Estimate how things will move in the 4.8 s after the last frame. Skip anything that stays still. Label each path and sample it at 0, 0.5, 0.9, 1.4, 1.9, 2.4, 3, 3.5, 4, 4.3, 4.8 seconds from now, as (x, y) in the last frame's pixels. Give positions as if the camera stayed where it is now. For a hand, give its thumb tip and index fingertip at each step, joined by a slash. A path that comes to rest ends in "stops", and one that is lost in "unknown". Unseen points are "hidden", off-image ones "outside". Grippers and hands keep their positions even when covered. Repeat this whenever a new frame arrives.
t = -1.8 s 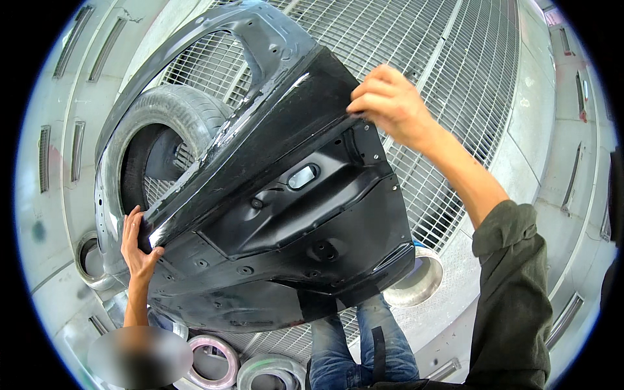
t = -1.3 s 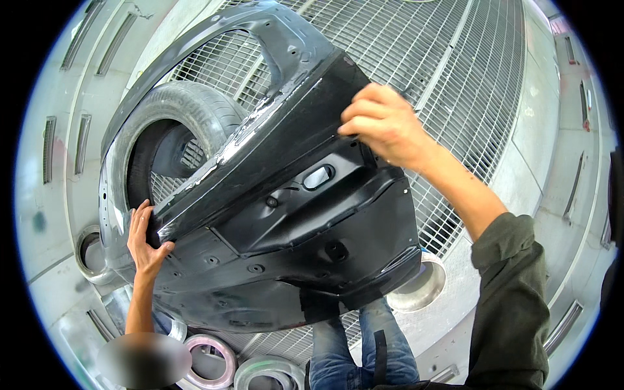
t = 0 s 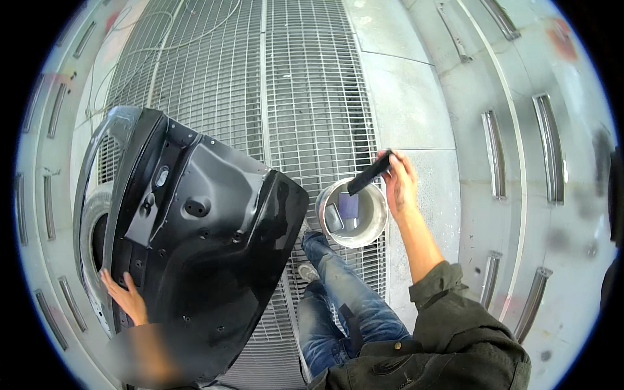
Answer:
black sanding block: (370, 173) (338, 218) (338, 218) hidden hidden hidden hidden hidden hidden hidden hidden
left hand: (122, 277)/(103, 272) (257, 321)/(233, 311) (326, 221)/(311, 215) (285, 140)/(289, 141) outside outside outside outside outside outside outside
right hand: (388, 155)/(384, 149) (442, 217)/(440, 212) (512, 195)/(498, 191) (514, 130)/(512, 131) (496, 62)/(495, 63) outside outside outside outside outside outside

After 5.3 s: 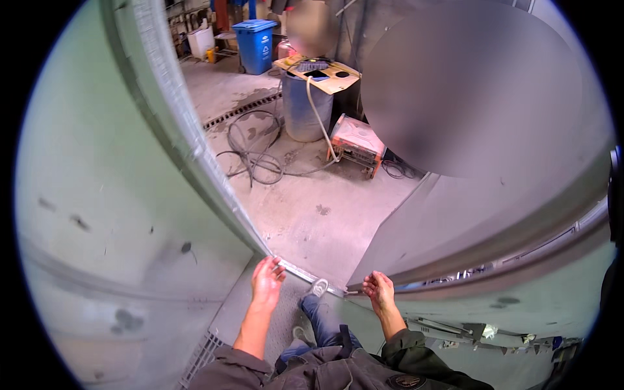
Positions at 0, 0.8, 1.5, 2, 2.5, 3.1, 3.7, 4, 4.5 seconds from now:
left hand: (267, 259)/(270, 258) (285, 147)/(290, 151) (175, 209)/(177, 207) (188, 263)/(188, 260) (140, 279)/(141, 278) (88, 308)/(89, 307) (76, 346)/(76, 344) (74, 357)/(74, 356) unknown
right hand: (374, 271)/(371, 275) (382, 188)/(379, 193) (286, 126)/(286, 128) (202, 151)/(207, 152) (167, 185)/(169, 186) (75, 239)/(78, 239) (71, 244)/(74, 242) (67, 259)/(70, 256) (47, 307)/(47, 305)

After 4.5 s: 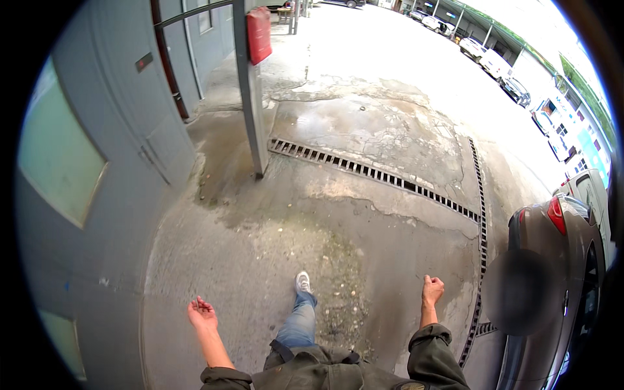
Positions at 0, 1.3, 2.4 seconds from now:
left hand: (187, 300)/(192, 299) (276, 95)/(278, 96) (293, 43)/(293, 42)
right hand: (428, 279)/(429, 286) (374, 88)/(376, 92) (348, 42)/(348, 44)

